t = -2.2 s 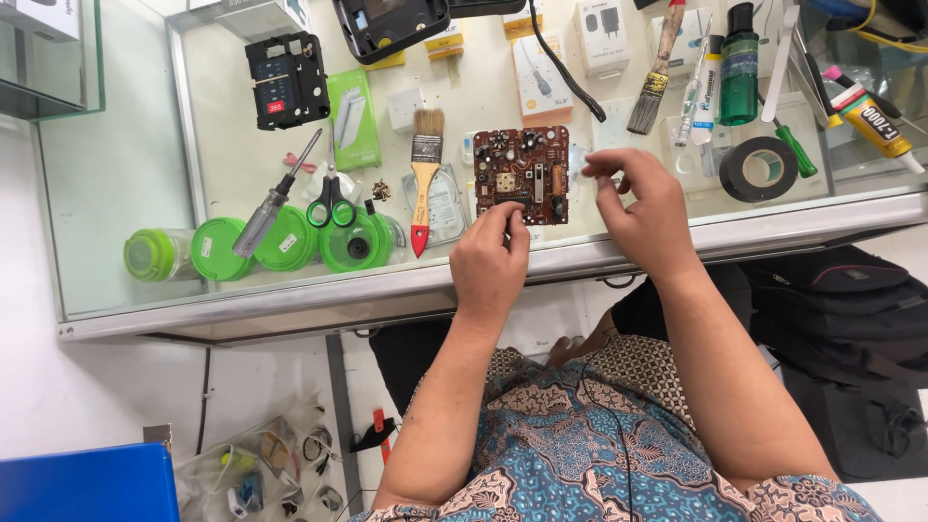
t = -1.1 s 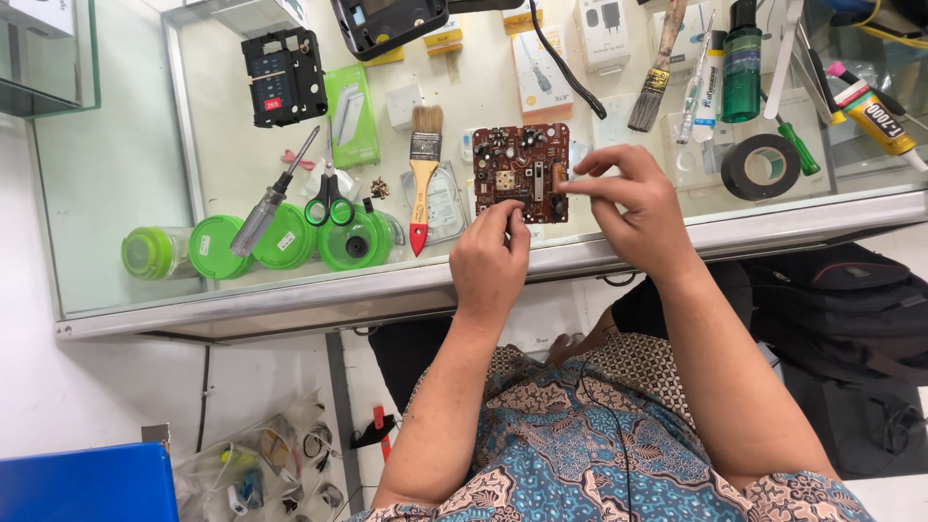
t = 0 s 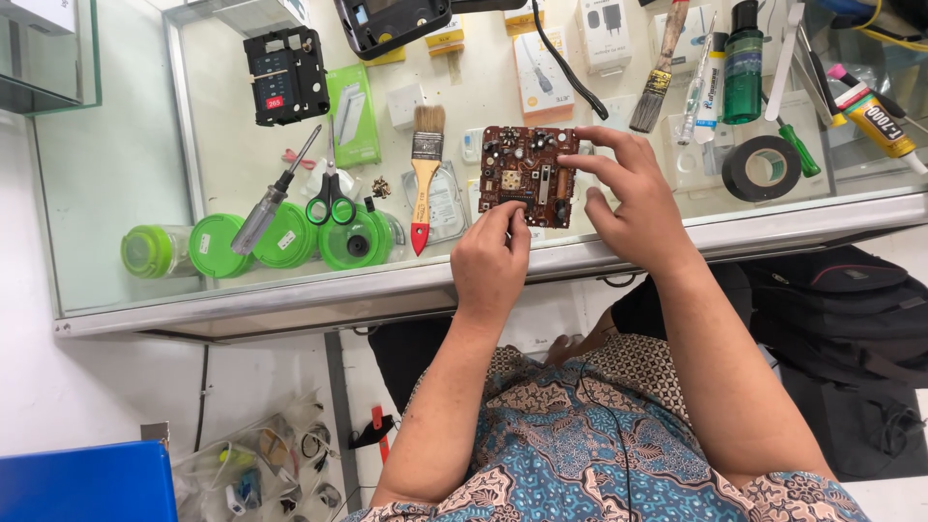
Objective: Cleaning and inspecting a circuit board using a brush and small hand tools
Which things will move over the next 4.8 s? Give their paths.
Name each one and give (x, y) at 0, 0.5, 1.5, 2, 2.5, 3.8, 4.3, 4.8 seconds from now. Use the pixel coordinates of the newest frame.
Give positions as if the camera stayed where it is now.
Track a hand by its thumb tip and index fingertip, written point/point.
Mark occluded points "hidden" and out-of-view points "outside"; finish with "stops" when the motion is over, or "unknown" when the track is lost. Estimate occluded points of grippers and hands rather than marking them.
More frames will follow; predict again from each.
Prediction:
brown and green circuit board: (528, 177) (543, 188) (524, 181) (522, 182) (519, 187) (518, 178) stops
left hand: (515, 212)/(523, 209) (523, 231)/(517, 200) (513, 229)/(506, 222) (511, 231)/(504, 221) (507, 237)/(503, 216) (470, 230)/(466, 213) (497, 230)/(486, 208) (499, 235)/(496, 225)
right hand: (594, 189)/(561, 158) (588, 199)/(575, 191) (542, 211)/(542, 202) (553, 208)/(551, 201) (524, 210)/(533, 209) (557, 194)/(555, 162) (532, 215)/(524, 205) (532, 213)/(518, 202)

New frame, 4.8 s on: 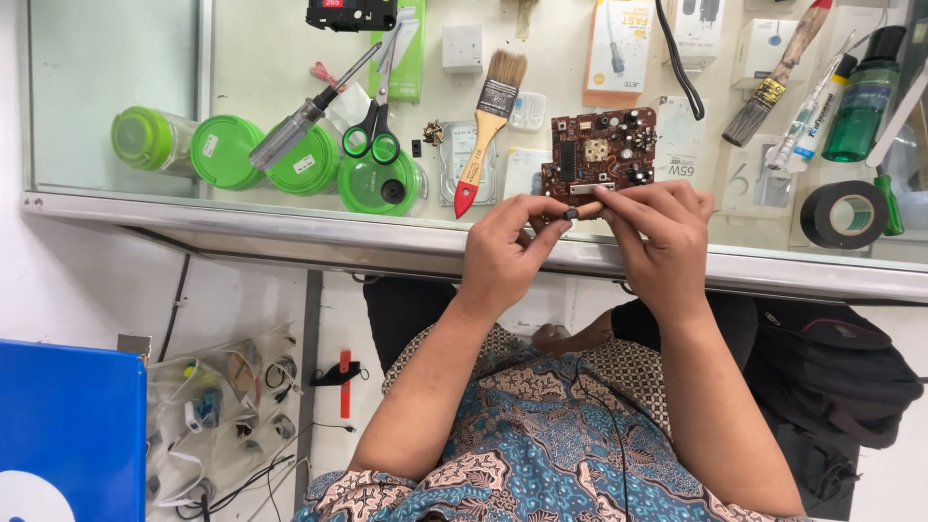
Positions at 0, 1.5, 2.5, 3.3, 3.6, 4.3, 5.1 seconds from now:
left hand: (562, 219)/(562, 208) (560, 213)/(556, 196) (562, 203)/(565, 200) (531, 203)/(537, 195) (534, 201)/(553, 204) (527, 183)/(532, 164) (578, 208)/(593, 172)
right hand: (604, 204)/(595, 188) (612, 198)/(609, 189) (610, 200)/(605, 186) (682, 190)/(688, 168) (672, 187)/(675, 170) (664, 184)/(669, 168) (639, 162)/(654, 114)

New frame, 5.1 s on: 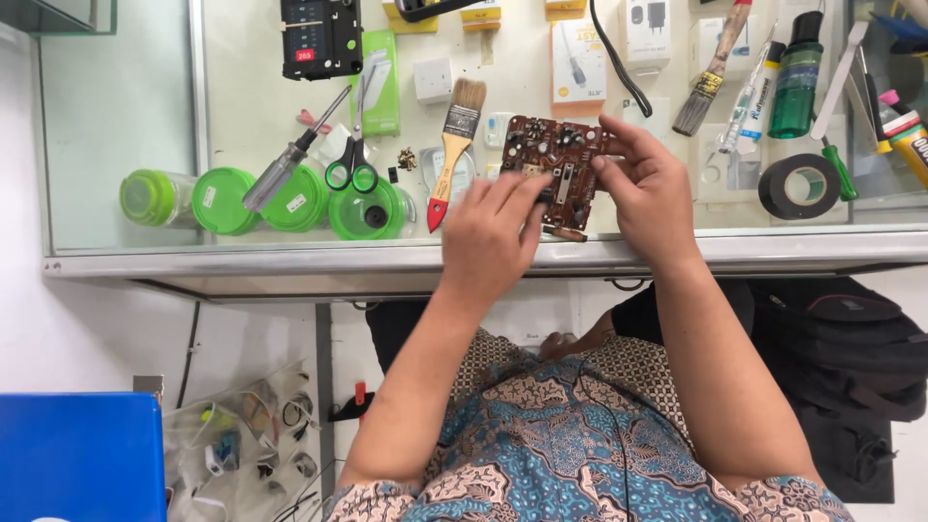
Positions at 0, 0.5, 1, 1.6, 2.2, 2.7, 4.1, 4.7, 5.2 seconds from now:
brown and green circuit board: (551, 174) (551, 171) (553, 174) (547, 177) (547, 174) (551, 178) (560, 166) (576, 155) (621, 131)
wooden paintbrush with red tip and clean bristles: (454, 149) (454, 149) (454, 149) (454, 149) (454, 149) (454, 149) (450, 154) (456, 225) (485, 231)
left hand: (545, 209)/(552, 174) (563, 200)/(566, 160) (567, 174)/(559, 159) (561, 208)/(566, 166) (441, 225)/(446, 207) (407, 229)/(419, 230) (442, 207)/(417, 172) (479, 277)/(463, 244) (484, 243)/(488, 230)
right hand: (597, 160)/(603, 116) (595, 159)/(600, 115) (594, 161)/(599, 117) (593, 161)/(597, 120) (601, 162)/(605, 119) (604, 164)/(607, 125) (609, 161)/(619, 119) (632, 144)/(627, 112) (656, 150)/(659, 118)

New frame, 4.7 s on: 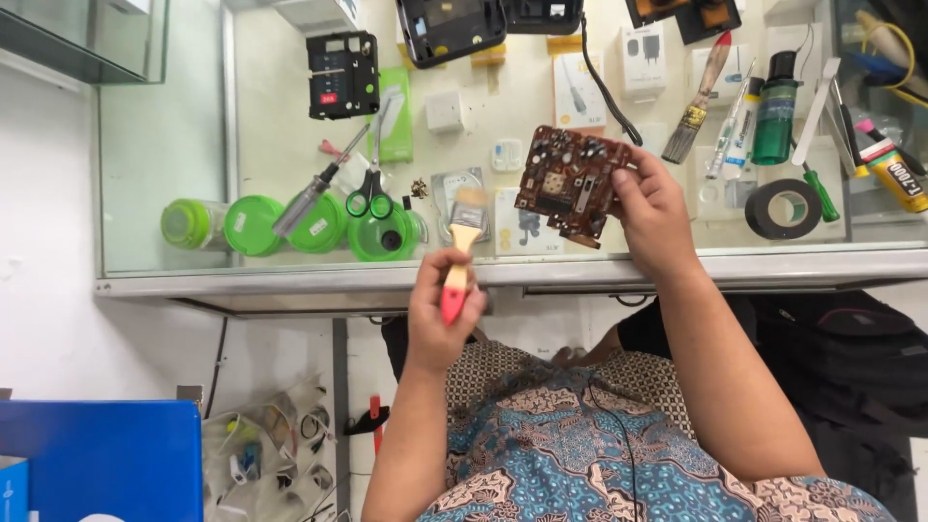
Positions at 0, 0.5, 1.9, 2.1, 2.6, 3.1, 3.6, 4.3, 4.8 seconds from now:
brown and green circuit board: (571, 181) (611, 160) (592, 166) (594, 167) (598, 171) (599, 176) (592, 173) (595, 174) (587, 169)
wooden paintbrush with red tip and clean bristles: (463, 246) (489, 252) (544, 206) (519, 165) (539, 153) (588, 158) (563, 149) (534, 145) (512, 125)
left hand: (483, 294)/(469, 265) (486, 264)/(490, 252) (559, 218)/(566, 197) (545, 177)/(555, 158) (566, 154)/(585, 127) (586, 164)/(592, 167) (560, 172)/(577, 166) (560, 171)/(578, 146) (541, 137)/(552, 107)
right hand: (622, 171)/(616, 142) (644, 176)/(646, 148) (618, 181)/(620, 160) stops

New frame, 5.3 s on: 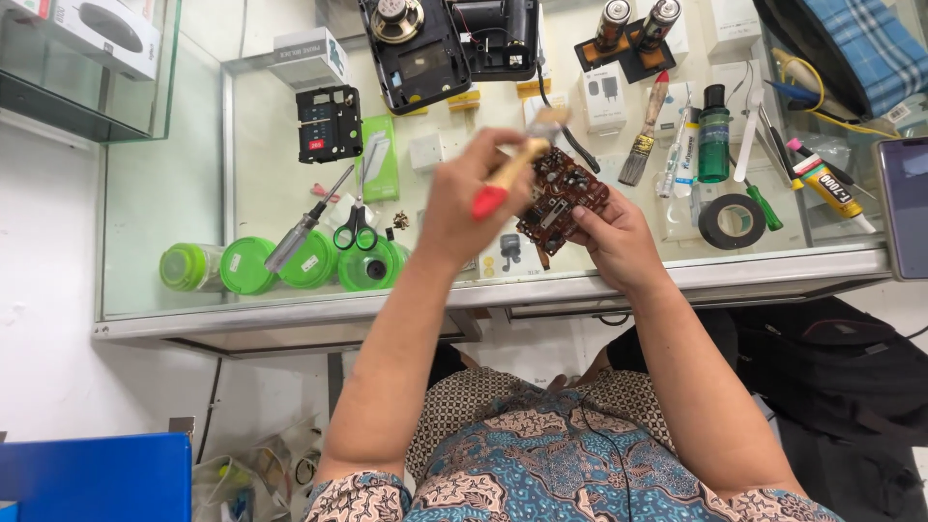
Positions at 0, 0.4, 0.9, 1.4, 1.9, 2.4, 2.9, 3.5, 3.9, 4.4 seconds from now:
brown and green circuit board: (557, 199) (551, 187) (558, 181) (556, 185) (562, 179) (559, 188) stops
wooden paintbrush with red tip and clean bristles: (522, 160) (553, 222) (553, 232) (523, 268) (538, 268) (494, 231) (506, 230) (457, 204) (485, 240) (531, 217)
left hand: (530, 176)/(534, 147) (558, 235)/(569, 216) (567, 246)/(567, 233) (533, 263)/(541, 263) (552, 276)/(553, 267) (497, 230)/(508, 226) (512, 228)/(517, 223) (455, 200)/(468, 196) (475, 236)/(488, 232) (550, 220)/(550, 221)
right hand: (576, 208)/(574, 188) (585, 214)/(579, 193) (607, 194)/(590, 178) (608, 196)/(592, 183) (613, 194)/(600, 174) (605, 194)/(595, 174) stops

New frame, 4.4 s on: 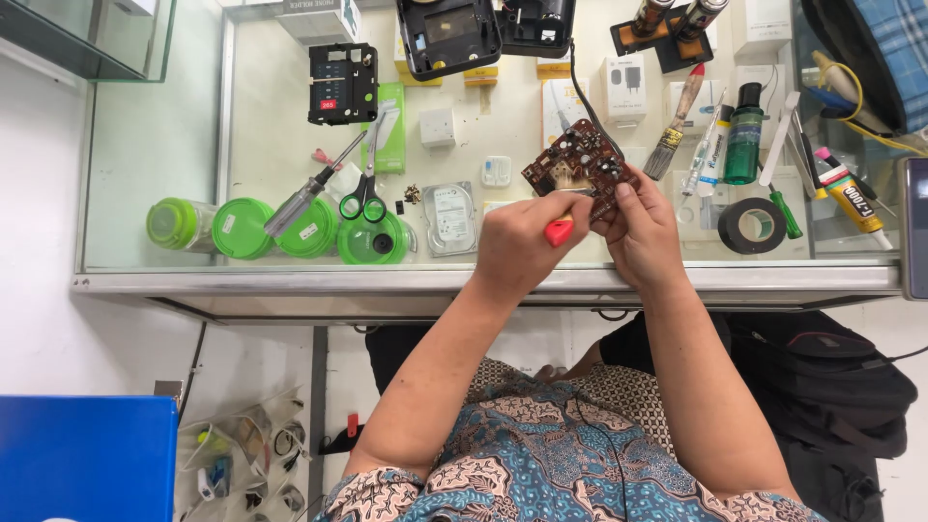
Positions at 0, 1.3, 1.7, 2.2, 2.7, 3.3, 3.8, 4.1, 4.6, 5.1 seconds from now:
brown and green circuit board: (579, 174) (580, 176) (577, 181) (598, 170) (607, 173) (638, 211) (679, 236) (680, 236) (598, 214) (555, 198)
wooden paintbrush with red tip and clean bristles: (561, 202) (559, 148) (540, 148) (470, 202) (476, 208) (477, 209) (479, 210) (481, 210) (484, 192) (455, 167)
left hand: (582, 206)/(581, 208) (572, 137)/(571, 146) (553, 137)/(556, 142) (490, 234)/(484, 200) (496, 236)/(490, 203) (498, 240)/(493, 205) (499, 241)/(496, 209) (502, 242)/(494, 211) (530, 217)/(502, 212) (497, 184)/(476, 182)
right hand: (625, 188)/(619, 167) (637, 182)/(622, 162) (636, 182)/(621, 163) (659, 185)/(646, 164) (669, 180)/(656, 161) (685, 183)/(650, 183) (743, 164)/(686, 183) (745, 167)/(683, 185) (640, 148)/(589, 163) (614, 174)/(595, 172)

